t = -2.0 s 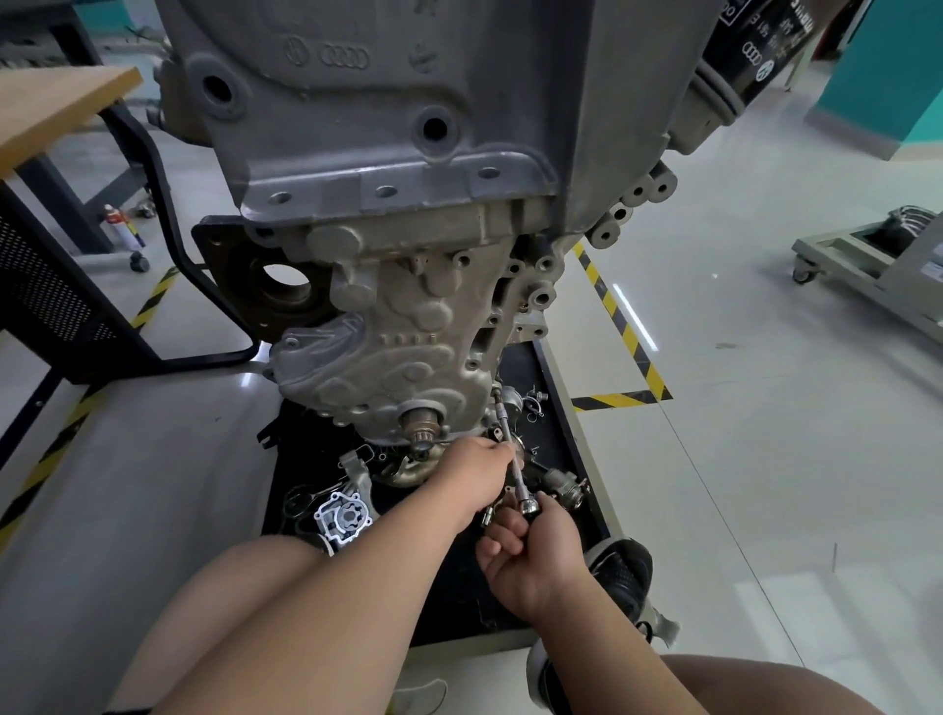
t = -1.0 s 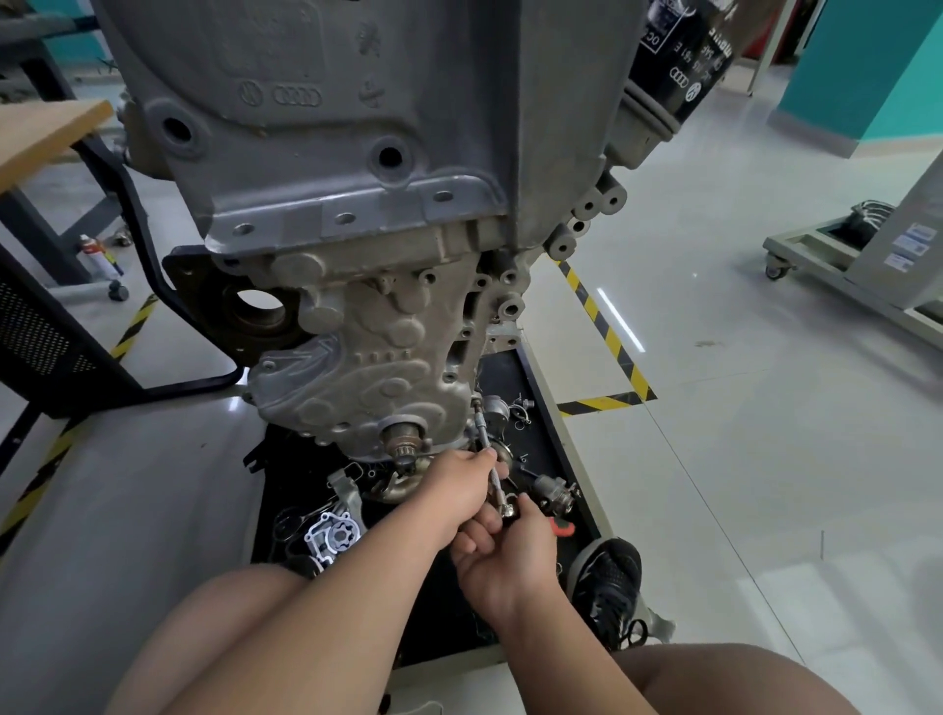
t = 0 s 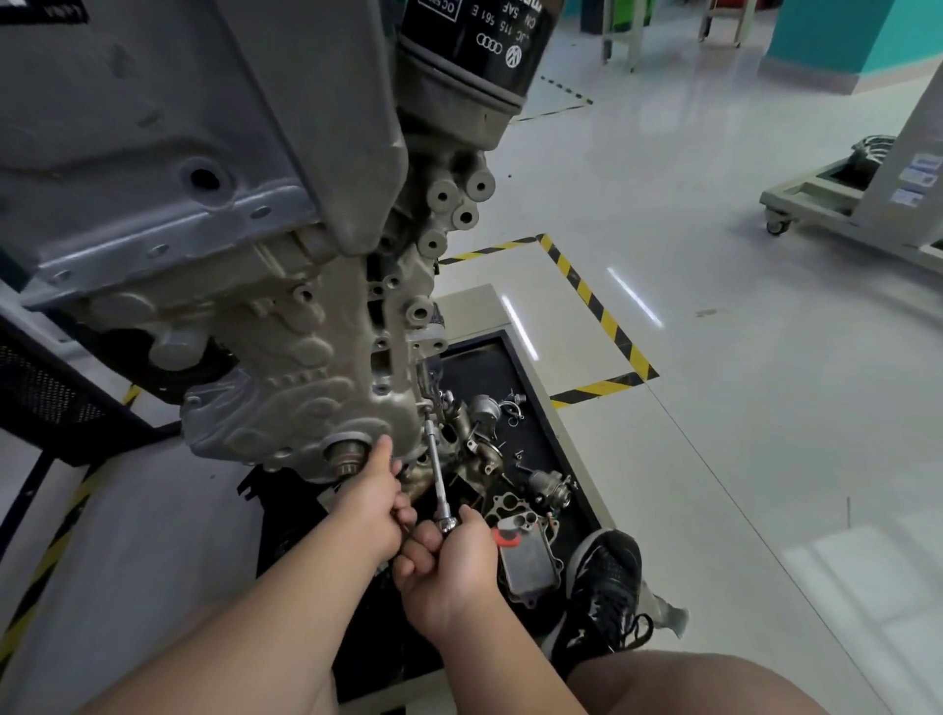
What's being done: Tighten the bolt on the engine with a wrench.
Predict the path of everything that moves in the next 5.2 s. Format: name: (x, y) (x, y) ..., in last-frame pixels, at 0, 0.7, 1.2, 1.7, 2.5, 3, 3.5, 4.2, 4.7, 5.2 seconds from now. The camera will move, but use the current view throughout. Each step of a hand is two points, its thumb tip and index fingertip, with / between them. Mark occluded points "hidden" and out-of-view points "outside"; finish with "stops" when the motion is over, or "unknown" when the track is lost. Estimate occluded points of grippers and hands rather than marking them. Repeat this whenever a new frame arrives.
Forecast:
ratchet wrench with red handle and extension: (446, 520) (457, 509) (454, 520) (449, 522) (448, 518) (443, 527) (450, 509) (453, 517) (462, 506) (452, 507)
left hand: (395, 430)/(406, 465) (455, 465)/(454, 491) (439, 452)/(454, 477) (442, 457)/(452, 480) (433, 462)/(448, 481) (434, 475)/(449, 484) (442, 472)/(440, 486) (432, 467)/(451, 483) (428, 465)/(442, 477) (418, 479)/(421, 468)
right hand: (451, 511)/(422, 516) (440, 499)/(437, 497) (454, 509)/(423, 534) (453, 505)/(417, 530) (452, 497)/(417, 518) (444, 507)/(414, 536) (434, 516)/(428, 515) (455, 489)/(422, 518) (442, 487)/(438, 512) (429, 490)/(426, 529)

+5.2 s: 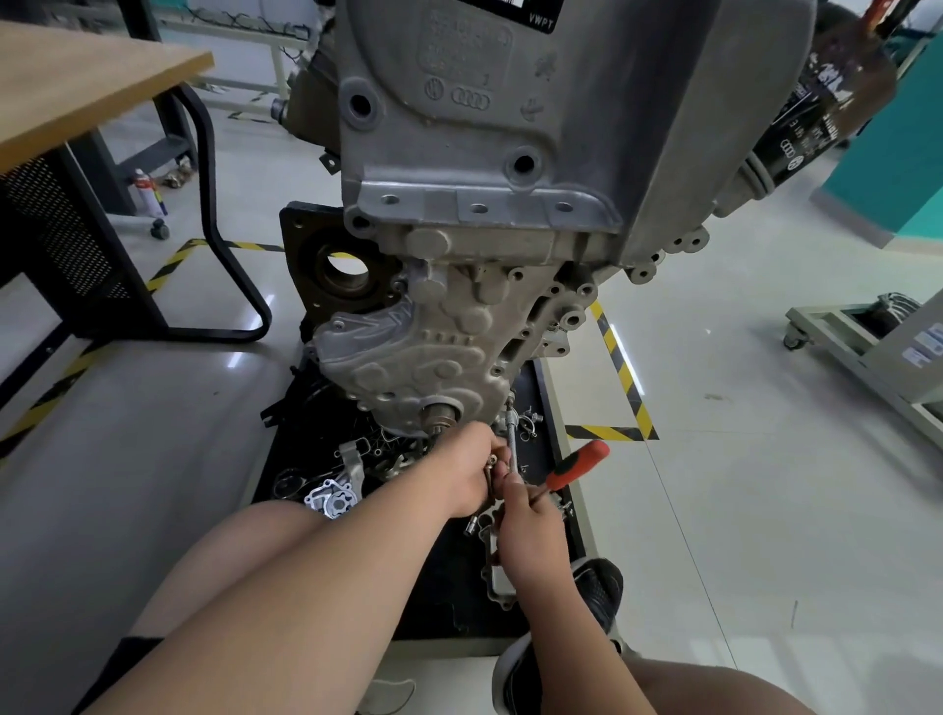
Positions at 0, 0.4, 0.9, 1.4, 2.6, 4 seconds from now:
ratchet wrench with red handle and extension: (528, 492) (582, 520) (592, 518) (585, 522) (564, 536) (553, 483)
long steel bolt: (491, 481) (484, 473) (463, 469) (461, 466) (480, 469) hidden
left hand: (496, 459)/(507, 450) (489, 448)/(509, 431) (482, 402)/(481, 419) (482, 405)/(474, 411) (495, 388)/(500, 399) (530, 366)/(553, 370)
right hand: (509, 472)/(500, 505) (578, 485)/(555, 526) (586, 486)/(549, 527) (576, 496)/(549, 532) (554, 514)/(537, 527) (558, 467)/(527, 476)

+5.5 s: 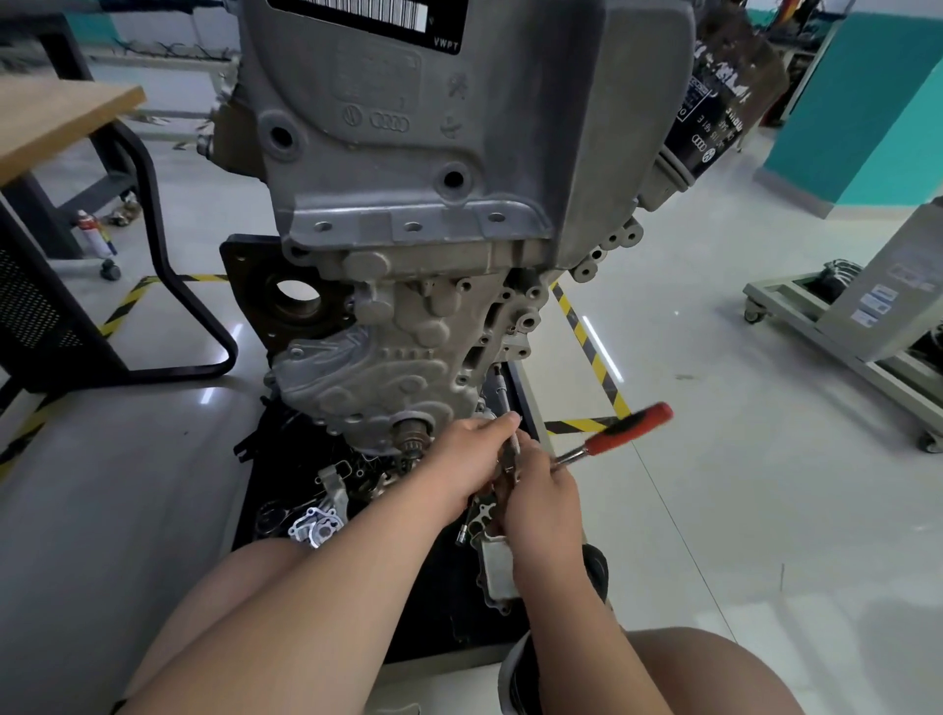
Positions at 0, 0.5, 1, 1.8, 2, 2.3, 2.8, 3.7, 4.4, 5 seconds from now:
ratchet wrench with red handle and extension: (519, 466) (531, 470) (538, 455) (531, 473) (536, 472) (527, 476) (532, 472) (524, 475) (541, 463) (518, 475)
left hand: (518, 411)/(528, 438) (521, 416)/(531, 450) (526, 409)/(527, 438) (528, 428)/(534, 451) (529, 428)/(535, 452) (521, 418)/(536, 451) (532, 421)/(536, 449) (517, 419)/(528, 449) (525, 418)/(529, 442) (515, 421)/(522, 452)
right hand: (531, 441)/(497, 440) (535, 445)/(509, 446) (522, 441)/(522, 452) (532, 456)/(503, 475) (524, 454)/(519, 459) (530, 453)/(508, 460) (538, 450)/(496, 464) (526, 454)/(503, 467) (528, 442)/(516, 467) (520, 451)/(493, 469)

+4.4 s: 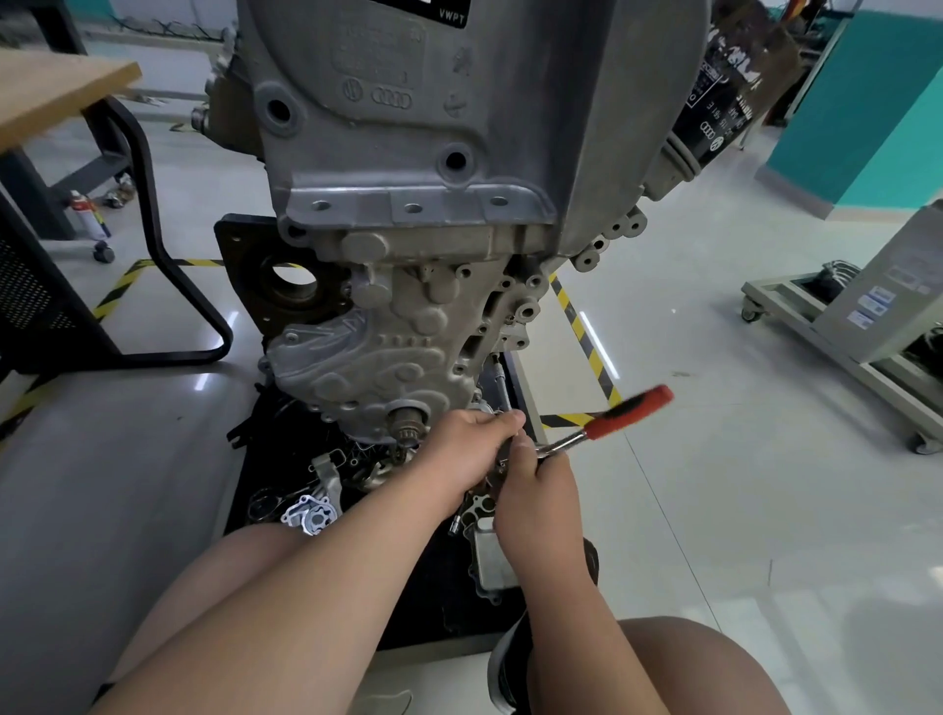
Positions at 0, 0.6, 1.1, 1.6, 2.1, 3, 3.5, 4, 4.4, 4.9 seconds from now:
ratchet wrench with red handle and extension: (536, 454) (513, 466) (537, 449) (529, 457) (538, 459) (520, 458) (534, 447) (511, 464) (533, 462) (515, 456)
right hand: (525, 433)/(512, 458) (516, 442)/(489, 458) (522, 431)/(514, 452) (539, 432)/(505, 447) (529, 437)/(495, 463) (524, 435)/(489, 463) (519, 429)/(510, 457) (517, 439)/(494, 452) (526, 433)/(488, 461) (516, 432)/(484, 437)

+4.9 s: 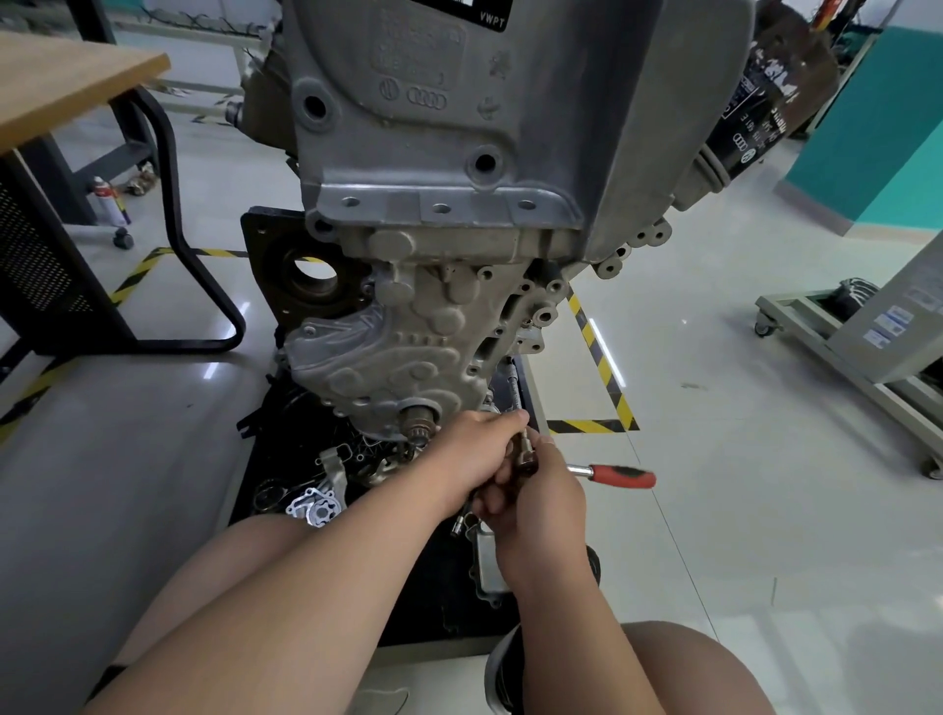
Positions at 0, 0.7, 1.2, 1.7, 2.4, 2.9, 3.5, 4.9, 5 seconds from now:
ratchet wrench with red handle and extension: (526, 460) (523, 468) (548, 460) (527, 465) (546, 472) (519, 463) (517, 460) (540, 457) (533, 463)
right hand: (528, 436)/(496, 440) (532, 448)/(504, 451) (531, 438)/(508, 462) (532, 445)/(504, 460) (531, 439)/(489, 466) (527, 444)/(494, 462) (532, 444)/(481, 467) (531, 437)/(518, 472) (542, 441)/(491, 459)

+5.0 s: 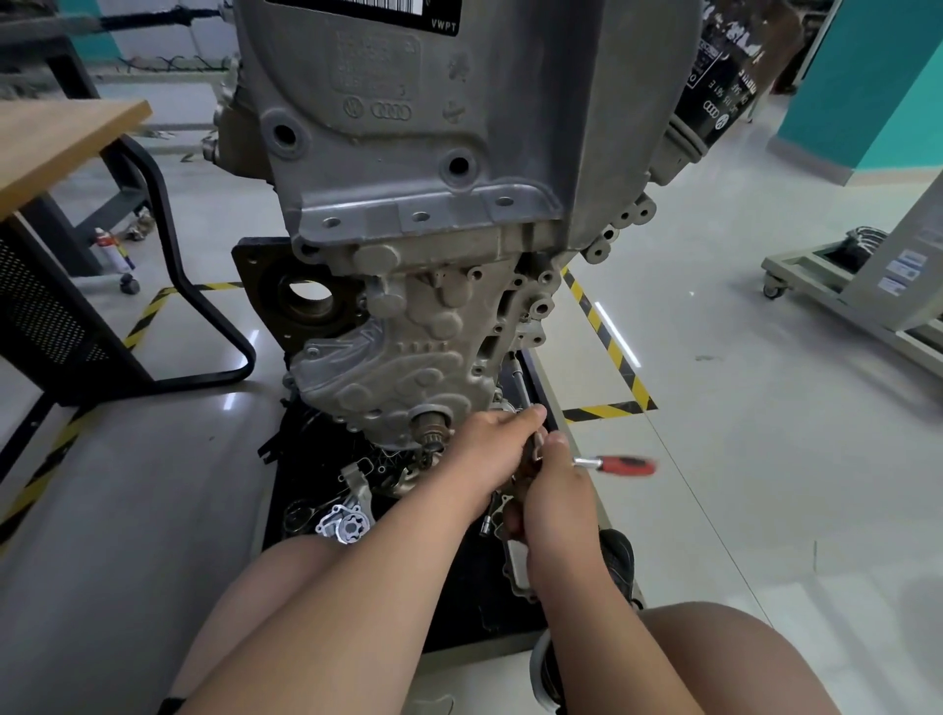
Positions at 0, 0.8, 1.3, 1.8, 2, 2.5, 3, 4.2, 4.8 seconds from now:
right hand: (554, 433)/(506, 456) (542, 437)/(496, 473) (556, 429)/(515, 465) (540, 435)/(524, 470) (545, 425)/(513, 466) (538, 435)/(526, 465) (545, 432)/(500, 471) (538, 430)/(535, 473) (549, 437)/(504, 446)

